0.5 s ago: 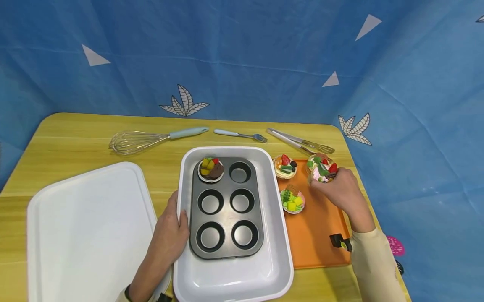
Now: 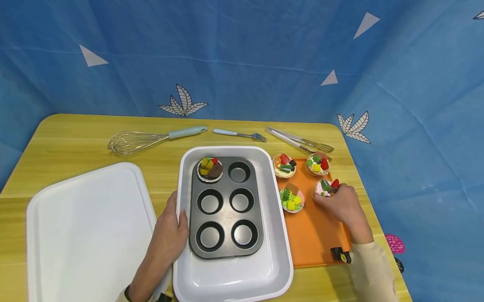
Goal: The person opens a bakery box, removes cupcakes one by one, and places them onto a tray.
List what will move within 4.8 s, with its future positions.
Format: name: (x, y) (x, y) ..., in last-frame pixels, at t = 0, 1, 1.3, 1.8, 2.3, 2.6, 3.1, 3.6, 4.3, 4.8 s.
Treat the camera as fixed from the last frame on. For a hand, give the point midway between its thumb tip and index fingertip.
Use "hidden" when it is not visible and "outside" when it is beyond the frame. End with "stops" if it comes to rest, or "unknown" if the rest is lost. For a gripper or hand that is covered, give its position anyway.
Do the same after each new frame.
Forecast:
right hand: (323, 196) (324, 197) (325, 194) (323, 167) (272, 140) (237, 142) (214, 162) (210, 169) (210, 175) (210, 174)

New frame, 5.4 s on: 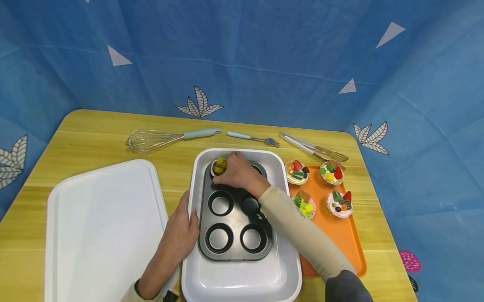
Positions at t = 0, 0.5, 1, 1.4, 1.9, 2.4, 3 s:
chocolate cupcake with yellow fruit: (222, 169) (223, 168) (255, 183) (294, 209) (318, 235) (311, 245) (310, 243)
right hand: (223, 174) (226, 177) (255, 187) (292, 208) (316, 234) (309, 243) (307, 241)

